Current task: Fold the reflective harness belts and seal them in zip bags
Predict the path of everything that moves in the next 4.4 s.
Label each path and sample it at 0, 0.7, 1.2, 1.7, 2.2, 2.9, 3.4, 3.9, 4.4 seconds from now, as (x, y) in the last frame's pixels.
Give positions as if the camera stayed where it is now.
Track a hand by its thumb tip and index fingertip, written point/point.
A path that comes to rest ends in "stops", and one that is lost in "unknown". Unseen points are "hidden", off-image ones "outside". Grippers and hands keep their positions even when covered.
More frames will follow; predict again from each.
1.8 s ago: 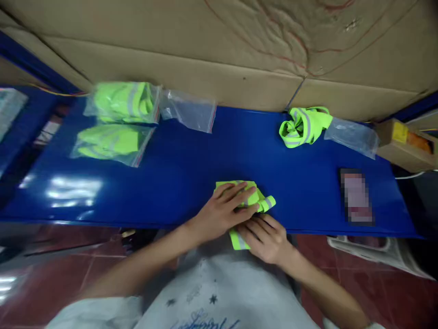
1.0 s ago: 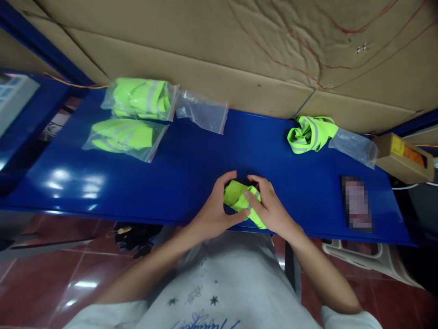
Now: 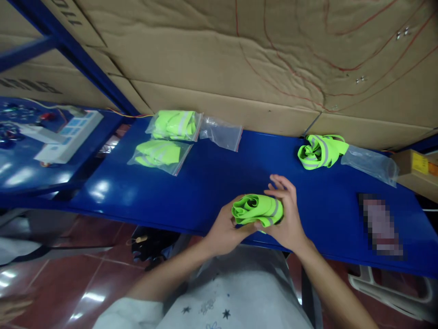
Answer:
neon green reflective harness belt: (257, 211) (289, 159) (278, 168) (266, 178) (272, 179) (266, 181) (271, 177) (284, 172) (287, 173)
clear plastic zip bag: (222, 133) (222, 137) (227, 164) (245, 147) (239, 150) (226, 147) (230, 153) (237, 155) (244, 161)
left hand: (264, 224)/(261, 201) (239, 161)/(236, 142) (229, 184)/(241, 163) (245, 164)/(249, 166) (259, 175)/(264, 161) (249, 169)/(269, 154) (248, 177)/(264, 158) (255, 174)/(263, 152) (261, 177)/(264, 146)
right hand: (253, 222)/(269, 197) (291, 155)/(292, 153) (278, 160)/(282, 159) (266, 178)/(267, 165) (263, 177)/(275, 170) (269, 178)/(269, 169) (268, 173)/(271, 162) (283, 169)/(290, 159) (288, 166)/(288, 160)

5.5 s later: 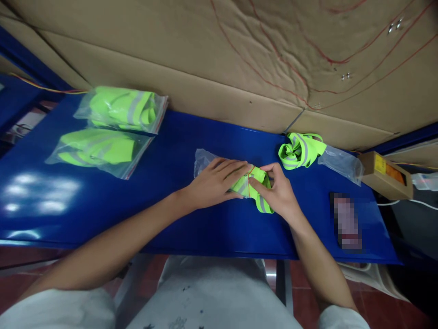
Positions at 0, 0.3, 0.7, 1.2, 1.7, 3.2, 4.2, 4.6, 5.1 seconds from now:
neon green reflective harness belt: (255, 186) (252, 186) (243, 183) (237, 186) (231, 190) (231, 184) (235, 191) (237, 200) (236, 204)
clear plastic zip bag: (219, 173) (220, 171) (215, 173) (215, 173) (213, 177) (236, 176) (237, 185) (238, 192) (236, 198)
left hand: (244, 198)/(252, 168) (242, 195)/(252, 170) (237, 194)/(244, 163) (241, 197)/(247, 167) (242, 206)/(250, 172) (238, 168)/(242, 157) (233, 159)/(235, 158) (238, 165)/(239, 166) (240, 170)/(242, 171)
right hand: (249, 179)/(261, 173) (245, 185)/(255, 169) (244, 192)/(251, 175) (239, 193)/(244, 183) (244, 190)/(239, 194) (266, 183)/(271, 185) (269, 173)/(272, 179) (265, 177)/(267, 182) (262, 181)/(264, 184)

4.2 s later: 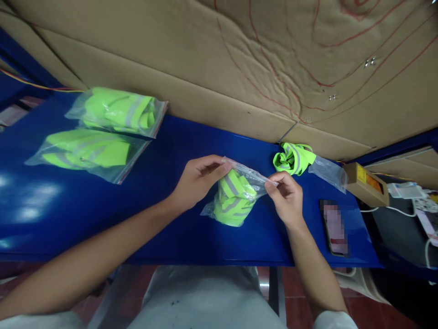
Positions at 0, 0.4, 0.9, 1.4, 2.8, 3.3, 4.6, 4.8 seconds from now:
neon green reflective harness belt: (234, 198) (236, 207) (234, 211) (237, 218) (232, 209) (133, 152) (94, 139) (94, 139)
clear plastic zip bag: (236, 192) (236, 199) (234, 205) (235, 212) (231, 204) (148, 158) (98, 144) (98, 144)
left hand: (233, 167)/(235, 166) (238, 173)/(238, 174) (239, 177)/(241, 179) (243, 184)/(242, 184) (239, 180)/(242, 168) (124, 171)/(139, 151) (227, 206)/(235, 196) (227, 207)/(235, 199)
right hand: (267, 181)/(269, 186) (262, 185)/(264, 189) (259, 188)/(261, 192) (254, 193)/(255, 193) (253, 191)/(252, 192) (255, 193)/(249, 190) (322, 173)/(324, 159) (320, 170)/(318, 168)

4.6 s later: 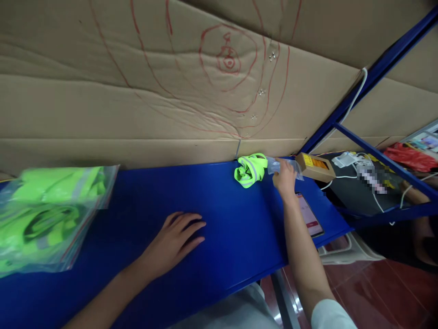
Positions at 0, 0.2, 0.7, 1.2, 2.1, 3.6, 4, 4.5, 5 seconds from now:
clear plastic zip bag: (285, 166) (285, 166) (160, 191) (134, 193) stops
neon green reflective harness belt: (250, 170) (250, 170) (250, 170) (251, 172) (236, 201) (203, 202) (196, 203) (198, 200) (196, 198)
left hand: (200, 238)/(206, 225) (200, 239)/(207, 228) (181, 212)/(174, 197) (145, 204)/(184, 202) (188, 229)/(183, 201) (190, 262)/(203, 243) (193, 246)/(195, 238) (203, 254)/(198, 222) (195, 246)/(194, 229)
right hand: (277, 172)/(274, 160) (276, 169)/(274, 168) (189, 233)/(179, 228) (251, 168)/(254, 164) (264, 173)/(267, 160) (202, 243)/(203, 241) (202, 242)/(197, 233) (199, 249)/(192, 217) (199, 249)/(192, 222)

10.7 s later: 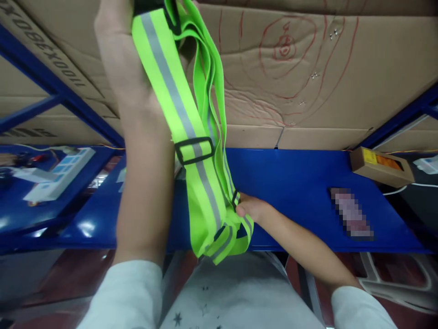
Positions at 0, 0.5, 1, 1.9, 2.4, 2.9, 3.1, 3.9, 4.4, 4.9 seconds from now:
neon green reflective harness belt: (202, 155) (205, 183) (227, 186) (262, 192) (260, 195) (260, 196) (262, 198) (232, 209) (231, 211) (228, 203)
right hand: (234, 220)/(207, 211) (267, 232)/(256, 222) (274, 180)/(275, 160) (252, 179)/(245, 170) (249, 173)/(249, 180) (242, 181)/(239, 174) (251, 182)/(247, 165) (236, 214)/(229, 191) (256, 232)/(250, 206) (276, 207)/(270, 192)

